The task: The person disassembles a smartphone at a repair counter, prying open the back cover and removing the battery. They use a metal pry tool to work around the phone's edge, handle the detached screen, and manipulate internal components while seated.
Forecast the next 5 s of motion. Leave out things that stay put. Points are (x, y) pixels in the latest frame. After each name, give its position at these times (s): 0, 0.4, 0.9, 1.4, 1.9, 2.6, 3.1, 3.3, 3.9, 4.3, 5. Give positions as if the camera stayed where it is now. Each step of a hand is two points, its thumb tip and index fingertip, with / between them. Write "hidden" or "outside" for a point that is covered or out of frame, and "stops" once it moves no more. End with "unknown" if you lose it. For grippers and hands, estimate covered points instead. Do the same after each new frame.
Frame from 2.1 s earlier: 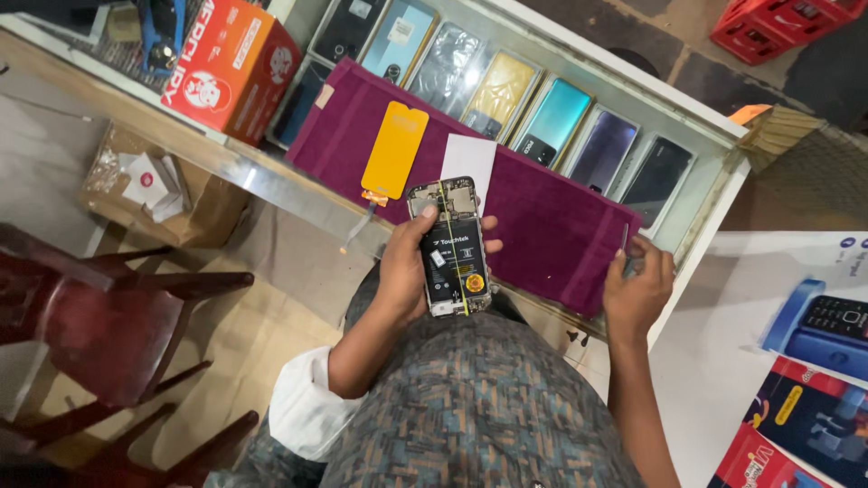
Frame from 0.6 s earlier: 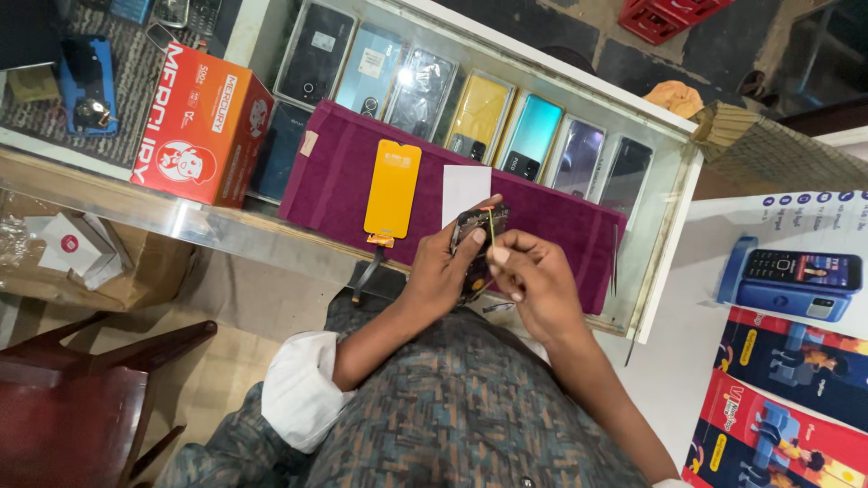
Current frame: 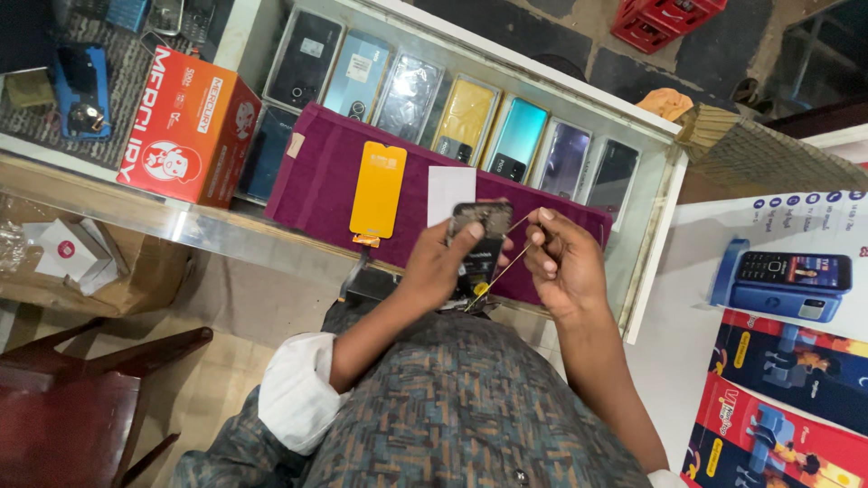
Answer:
opened smartphone body with battery: (479, 249) (453, 239) (446, 227) (430, 213) (381, 217) (413, 227) (437, 246) (441, 241) (459, 241) (467, 245) (488, 244)
yellow rubber band: (507, 262) (480, 281) (478, 278) (487, 251) (530, 263) (536, 260) (536, 260) (536, 260) hidden hidden hidden
left hand: (479, 224)/(500, 217) (446, 193)/(469, 202) (426, 184)/(459, 190) (400, 172)/(436, 173) (338, 180)/(387, 169) (350, 173)/(427, 162) (371, 184)/(465, 177) (376, 184)/(457, 170) (398, 182)/(479, 168) (429, 193)/(481, 177) (482, 194)/(481, 192)
right hand: (549, 212)/(536, 218) (506, 228)/(494, 240) (490, 233)/(480, 243) (495, 247)/(486, 256) (534, 261)/(538, 255) (560, 284)/(544, 292) unknown

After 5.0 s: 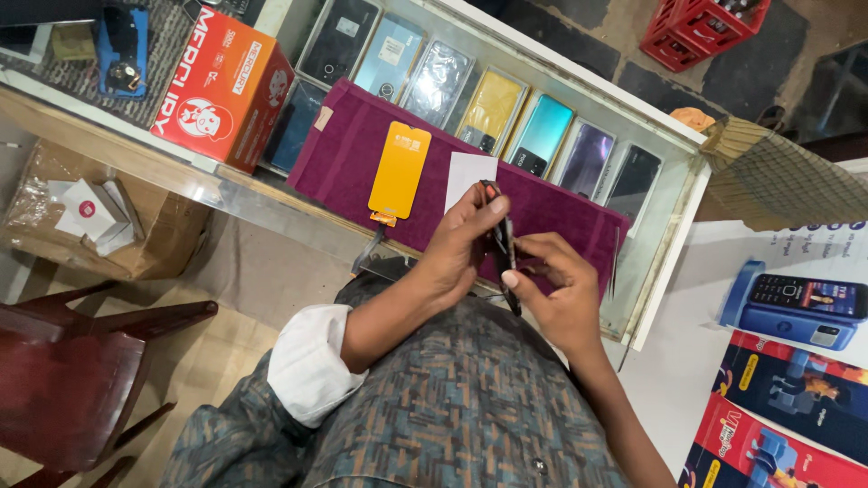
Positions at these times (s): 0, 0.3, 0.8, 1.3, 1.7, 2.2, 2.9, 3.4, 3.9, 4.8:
opened smartphone body with battery: (503, 248) (488, 269) (497, 276) stops
left hand: (502, 199)/(501, 197) (452, 193)/(498, 212) (461, 182)/(559, 206) (487, 210)/(551, 205) (495, 207)/(555, 209) (495, 203)/(546, 235) (483, 192)/(559, 206) (489, 189)/(564, 206) (494, 187)/(563, 204) (499, 186)/(552, 227)
right hand: (505, 274)/(510, 241) (501, 282)/(509, 253) (520, 257)/(532, 244) (523, 263)/(532, 248) (527, 261)/(536, 244) (525, 255)/(534, 235) (501, 260)/(514, 244) (502, 259)/(514, 241) (506, 252)/(514, 234) (508, 255)/(518, 235)

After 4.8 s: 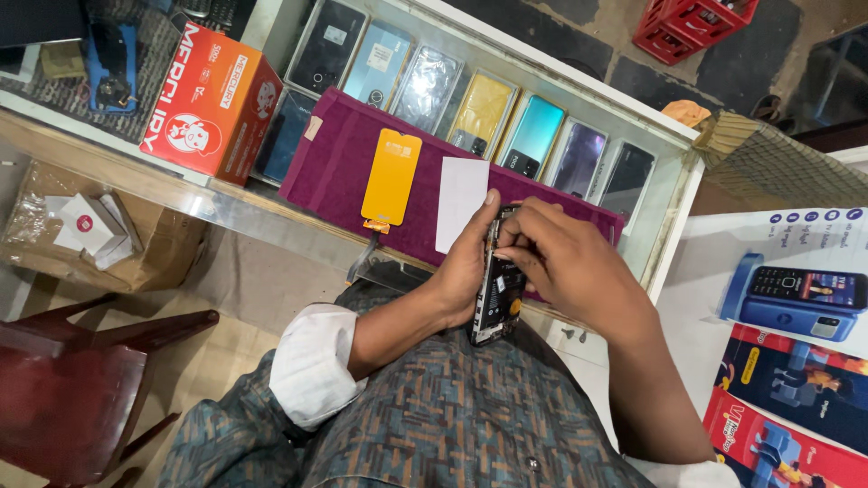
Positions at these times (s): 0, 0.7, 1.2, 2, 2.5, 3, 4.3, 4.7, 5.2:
opened smartphone body with battery: (498, 277) (505, 283) (504, 284) (491, 258) (487, 226) (493, 225) (524, 229) stops
left hand: (492, 190)/(548, 229) (499, 207)/(567, 214) (502, 205)/(571, 210) (447, 173)/(537, 175) (423, 160)/(499, 139) (419, 166)/(500, 135) (515, 225)/(513, 134) (523, 228)/(499, 160) (523, 235)/(494, 166)
right hand: (503, 259)/(512, 239) (508, 272)/(526, 255) (507, 274)/(528, 257) (543, 267)/(560, 240) (474, 298)/(525, 228) (486, 283)/(536, 223) (536, 297)/(567, 239) (542, 296)/(572, 235) (546, 297)/(573, 237)

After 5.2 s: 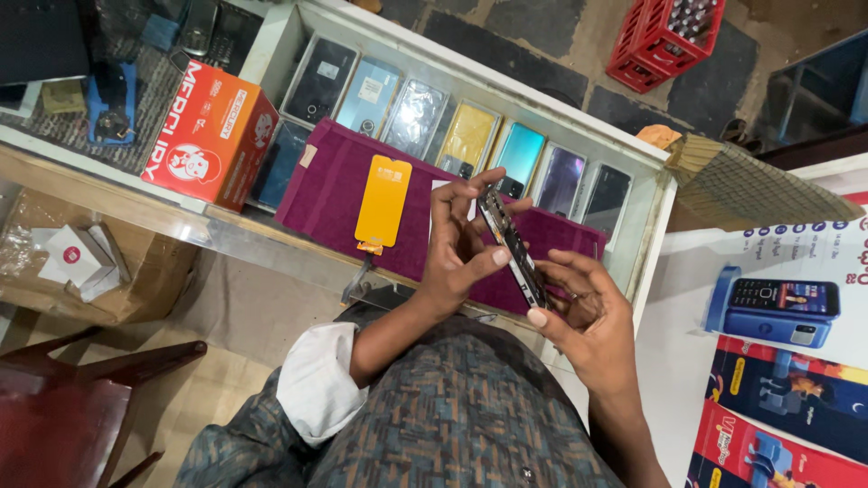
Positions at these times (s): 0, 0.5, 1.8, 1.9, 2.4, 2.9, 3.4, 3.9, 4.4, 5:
opened smartphone body with battery: (513, 248) (513, 254) (500, 236) (499, 237) (497, 238) (496, 243) (497, 239) (492, 226) (492, 218) (504, 216)
left hand: (506, 255)/(477, 190) (492, 250)/(472, 198) (432, 194)/(483, 154) (432, 193)/(484, 155) (427, 195)/(487, 162) (425, 201)/(488, 167) (436, 204)/(494, 185) (445, 215)/(501, 202) (445, 214)/(503, 207) (443, 212)/(506, 219)
right hand: (531, 314)/(554, 256) (528, 317)/(554, 259) (496, 290)/(548, 234) (494, 291)/(547, 236) (492, 294)/(549, 240) (493, 299)/(548, 245) (494, 298)/(550, 243) (491, 286)/(554, 230) (492, 282)/(524, 264) (501, 281)/(529, 279)

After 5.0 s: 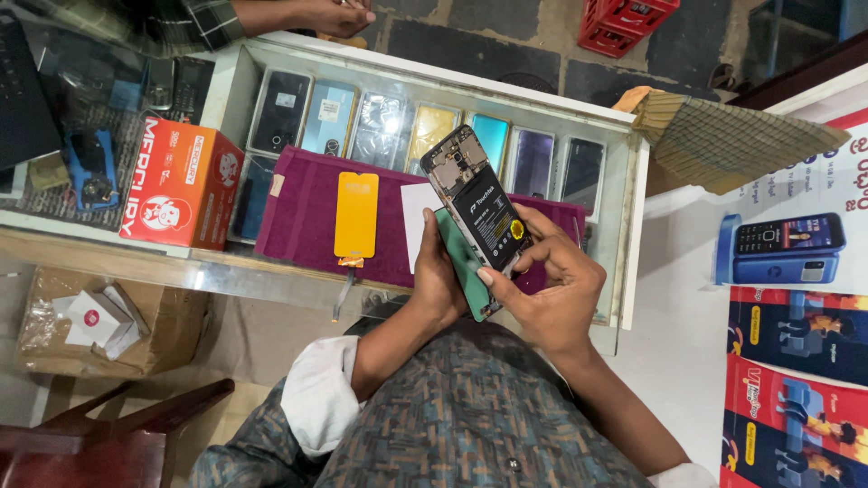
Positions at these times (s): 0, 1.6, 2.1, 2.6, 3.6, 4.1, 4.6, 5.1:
opened smartphone body with battery: (479, 202) (559, 257) (537, 239) (524, 226) (290, 312) (303, 315) (299, 290) (309, 261)
yellow-backed phone screen: (355, 216) (355, 216) (355, 216) (355, 216) (355, 216) (349, 223) (348, 222) (408, 180)
left hand: (422, 210)/(487, 205) (562, 350)/(576, 318) unknown
right hand: (487, 268)/(515, 261) (545, 293)/(587, 266) (535, 283)/(573, 249) (520, 272)/(559, 233) (441, 269)/(433, 242) (419, 238)/(368, 236) (424, 229)/(375, 208) (471, 194)/(457, 139)

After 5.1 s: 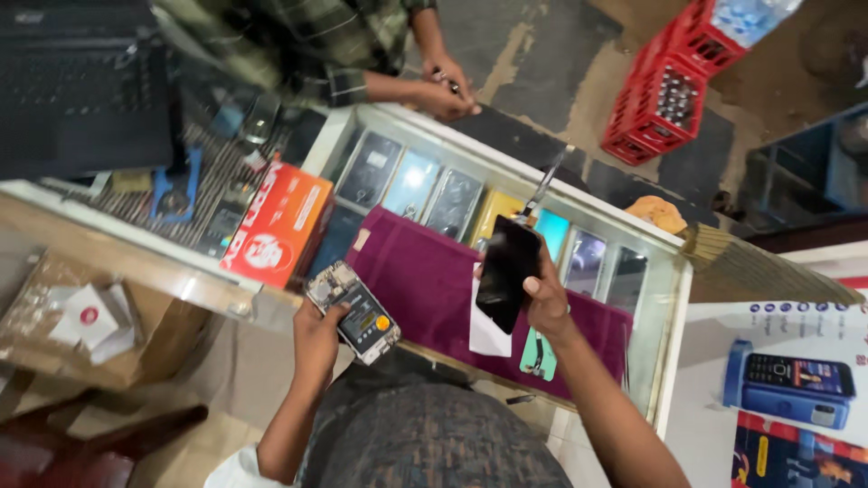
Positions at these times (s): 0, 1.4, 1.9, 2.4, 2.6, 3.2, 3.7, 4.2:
opened smartphone body with battery: (353, 312) (419, 304) (384, 284) stops
yellow-backed phone screen: (509, 274) (457, 204) (438, 220) (427, 215) (422, 213) (419, 212) (429, 231) (529, 368)
left hand: (346, 300)/(344, 279) (426, 296)/(404, 299) (440, 194)/(457, 204) (463, 201)/(465, 203) (459, 203)/(461, 206) (448, 199)/(457, 210) (454, 223)/(460, 228) (517, 346)/(514, 317)
right hand: (527, 283)/(515, 228) (532, 203)/(469, 201) (518, 235)/(455, 232) (510, 238)/(453, 245) (505, 242)/(451, 248) (503, 242)/(449, 244) (515, 262)/(453, 255) (600, 376)/(495, 346)

